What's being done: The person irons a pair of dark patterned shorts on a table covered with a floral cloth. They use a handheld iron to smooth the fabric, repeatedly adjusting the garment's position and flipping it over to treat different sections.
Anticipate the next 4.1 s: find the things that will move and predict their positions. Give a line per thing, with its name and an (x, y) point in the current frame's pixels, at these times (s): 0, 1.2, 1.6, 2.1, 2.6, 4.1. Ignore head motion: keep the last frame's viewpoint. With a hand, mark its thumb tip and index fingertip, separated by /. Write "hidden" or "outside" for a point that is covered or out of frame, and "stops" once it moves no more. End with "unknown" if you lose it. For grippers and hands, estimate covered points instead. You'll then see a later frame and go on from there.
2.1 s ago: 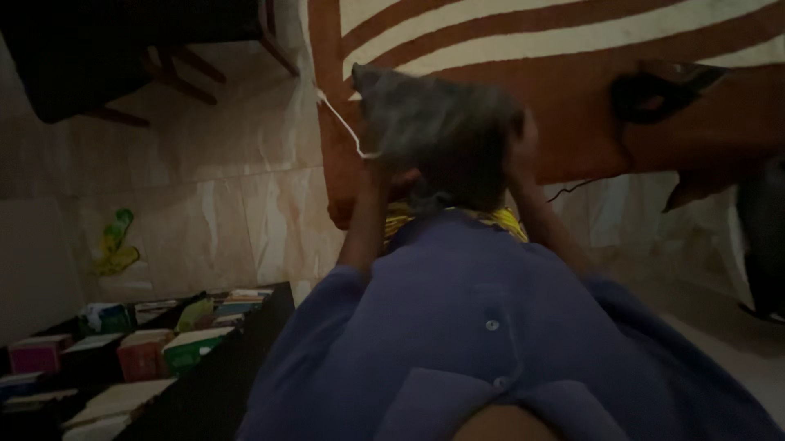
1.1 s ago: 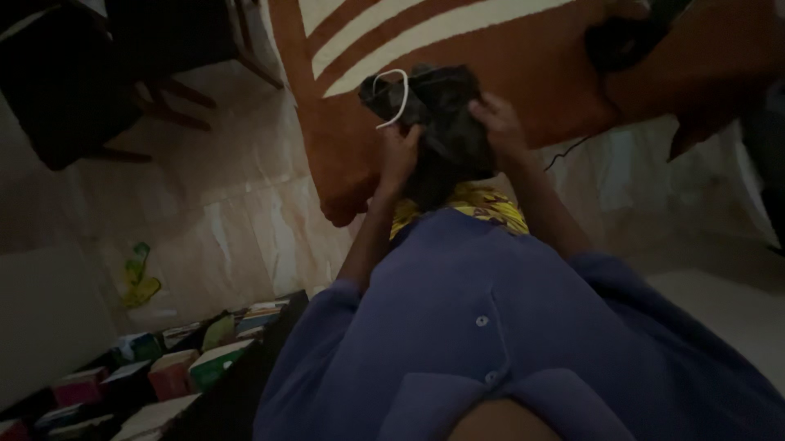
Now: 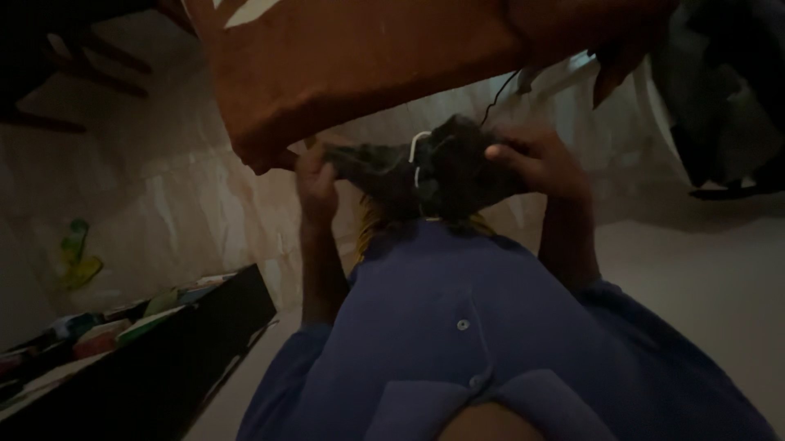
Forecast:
dark patterned shorts: (429, 172) outside outside outside outside outside
left hand: (333, 163)/(350, 152) outside outside (408, 11)/outside (463, 48)/(463, 16) outside/(286, 10)
right hand: (490, 149)/(504, 153) outside outside (487, 14)/(523, 15) outside outside

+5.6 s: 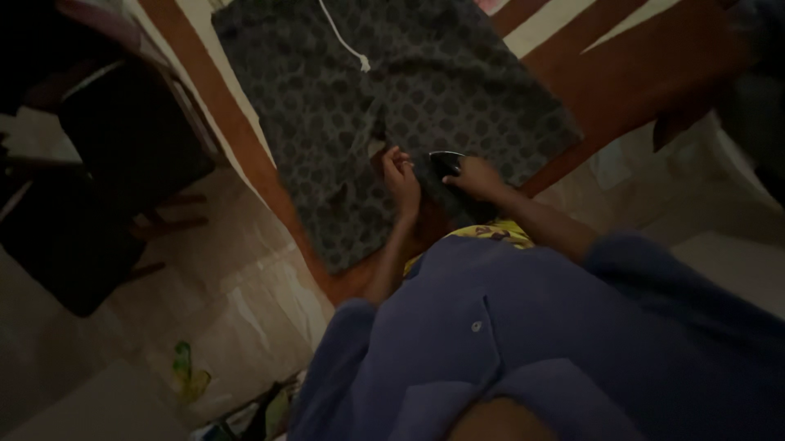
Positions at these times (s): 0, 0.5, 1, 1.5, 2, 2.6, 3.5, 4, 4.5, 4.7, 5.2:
dark patterned shorts: (383, 98) (383, 98) (383, 98) (394, 115) (392, 98) (388, 94) (399, 89) (399, 89) (399, 89) (399, 89) (382, 47)
black handheld iron: (461, 181) (456, 139) (494, 180) (465, 158) (462, 178) (456, 190) (457, 204) (522, 189) (543, 128) (563, 130) (589, 77)
left hand: (402, 158)/(399, 146) (426, 165)/(422, 158) (452, 190)/(441, 186) (404, 179)/(378, 164) (378, 137)/(378, 152) (371, 127)/(367, 126) (369, 171)/(366, 165) (430, 183)/(413, 176) (455, 178)/(441, 170) (456, 131)/(448, 126) (557, 53)/(551, 42)
right hand: (444, 181)/(462, 174) (430, 136)/(451, 132) (459, 171)/(481, 160) (434, 147)/(454, 141) (443, 171)/(465, 161) (442, 184)/(455, 167) (434, 198)/(452, 188) (485, 189)/(500, 179) (488, 130)/(504, 124) (504, 133)/(518, 126) (516, 101)/(517, 98)

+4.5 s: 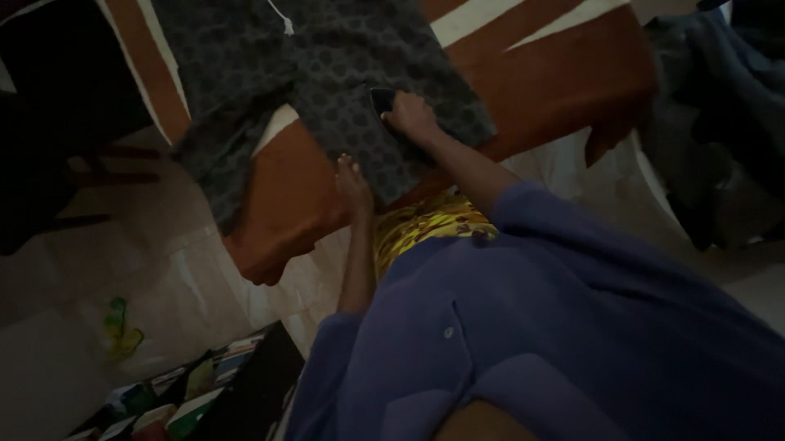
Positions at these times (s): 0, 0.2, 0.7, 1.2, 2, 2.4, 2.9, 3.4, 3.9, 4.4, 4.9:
dark patterned shorts: (307, 67) (307, 67) (293, 24) (298, 3) (270, 14) outside outside stops
black handheld iron: (397, 115) (411, 122) (424, 93) (431, 102) (423, 89) (425, 52) (422, 22) (397, 40) (417, 3) (367, 44) (383, 67)
left hand: (354, 164)/(344, 154) (347, 114)/(344, 109) (464, 57)/(461, 46) (483, 75)/(485, 71) (410, 8)/(413, 7) outside outside outside (336, 75)/(327, 58) (333, 86)/(315, 67) (340, 82)/(322, 61)
right hand: (385, 120)/(402, 117) (399, 125)/(415, 120) (407, 94)/(414, 92) (413, 84)/(420, 89) (405, 87)/(429, 89) (410, 45)/(435, 47) (407, 12)/(432, 6) (381, 34)/(402, 29) outside/(415, 10) (347, 37)/(372, 40) (365, 63)/(386, 59)

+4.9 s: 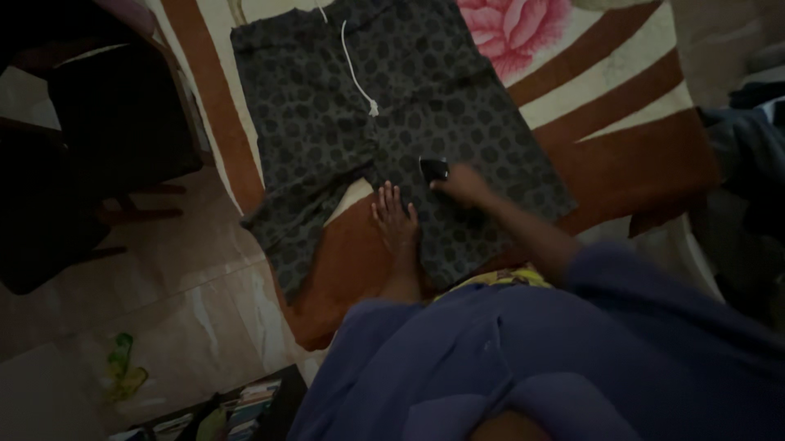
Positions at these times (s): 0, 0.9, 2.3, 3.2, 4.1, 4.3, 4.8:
dark patterned shorts: (380, 135) (380, 135) (380, 135) (380, 135) (394, 99) (384, 97) (376, 79)
black handheld iron: (448, 186) (421, 147) (534, 195) (502, 170) (469, 77) (469, 71) (444, 21)
right hand: (431, 184)/(449, 179) (405, 151)/(422, 148) (524, 186)/(541, 187) (489, 170)/(508, 159) (452, 81)/(468, 74) (449, 73)/(467, 66) (426, 3)/(450, 6)

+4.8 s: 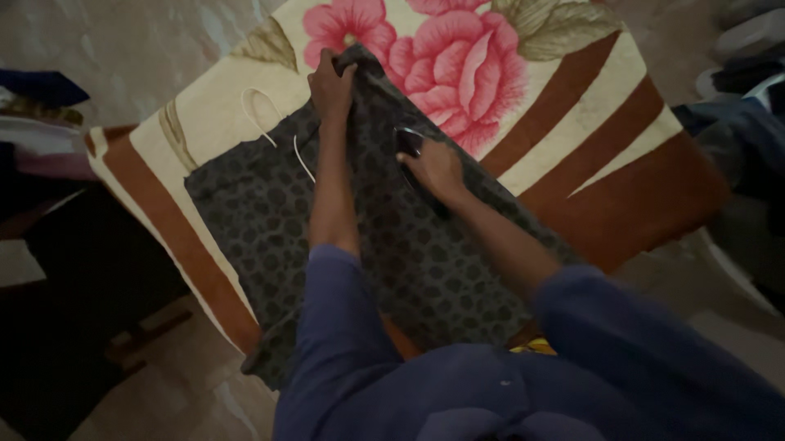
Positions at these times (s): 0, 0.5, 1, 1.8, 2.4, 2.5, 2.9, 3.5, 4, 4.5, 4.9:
black handheld iron: (421, 165) (426, 186) (390, 150) (374, 169) (364, 184) (364, 179) (400, 239) (390, 217) (386, 162) (429, 166) (430, 135)
left hand: (354, 67)/(336, 58) (309, 126)/(294, 116) (296, 145)/(284, 135) (334, 207)/(315, 194) (388, 265)/(364, 261) (390, 264)/(366, 260) (395, 270)/(370, 266) (393, 270)/(369, 265) (420, 238)/(402, 224) (423, 224)/(402, 209) (422, 224)/(403, 208)
right hand: (399, 157)/(422, 147) (402, 182)/(420, 169) (370, 151)/(392, 141) (355, 174)/(378, 171) (343, 184)/(366, 180) (344, 181)/(364, 180) (378, 239)/(396, 226) (371, 222)/(388, 208) (367, 165)/(385, 153) (409, 165)/(425, 152) (409, 140)/(423, 124)

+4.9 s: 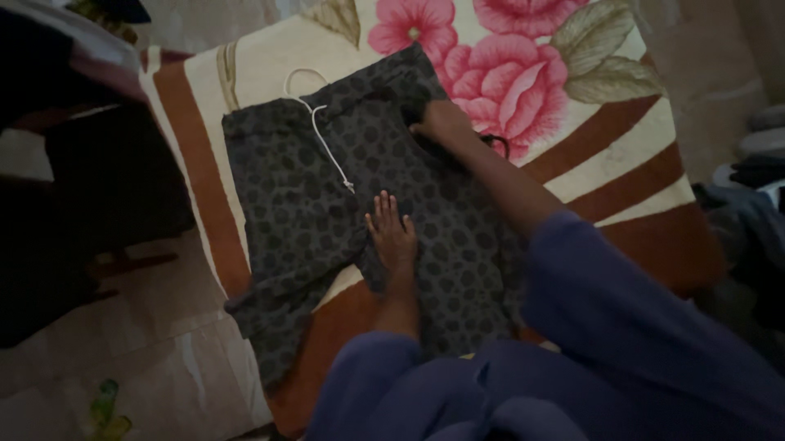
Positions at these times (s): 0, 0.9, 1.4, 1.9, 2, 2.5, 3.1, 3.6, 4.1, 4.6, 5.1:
black handheld iron: (434, 132) (426, 94) (393, 100) (380, 115) (384, 126) (446, 164) (476, 222) (449, 207) (451, 292) (416, 258) (447, 308)
left hand: (404, 216)/(390, 195) (403, 210)/(387, 190) (401, 211)/(386, 189) (405, 208)/(391, 187) (407, 209)/(393, 188) (410, 209)/(391, 192) (407, 217)/(387, 199) (406, 236)/(389, 219) (421, 336)/(399, 322) (418, 336)/(398, 322) (412, 338)/(397, 324)
right hand: (413, 131)/(430, 120) (420, 110)/(418, 94) (385, 117)/(387, 96) (369, 129)/(378, 110) (372, 141)/(383, 125) (428, 161)/(449, 155) (455, 216)/(478, 208) (429, 204)/(453, 197) (432, 294)/(458, 287) (393, 258)/(417, 249) (424, 308)/(450, 299)

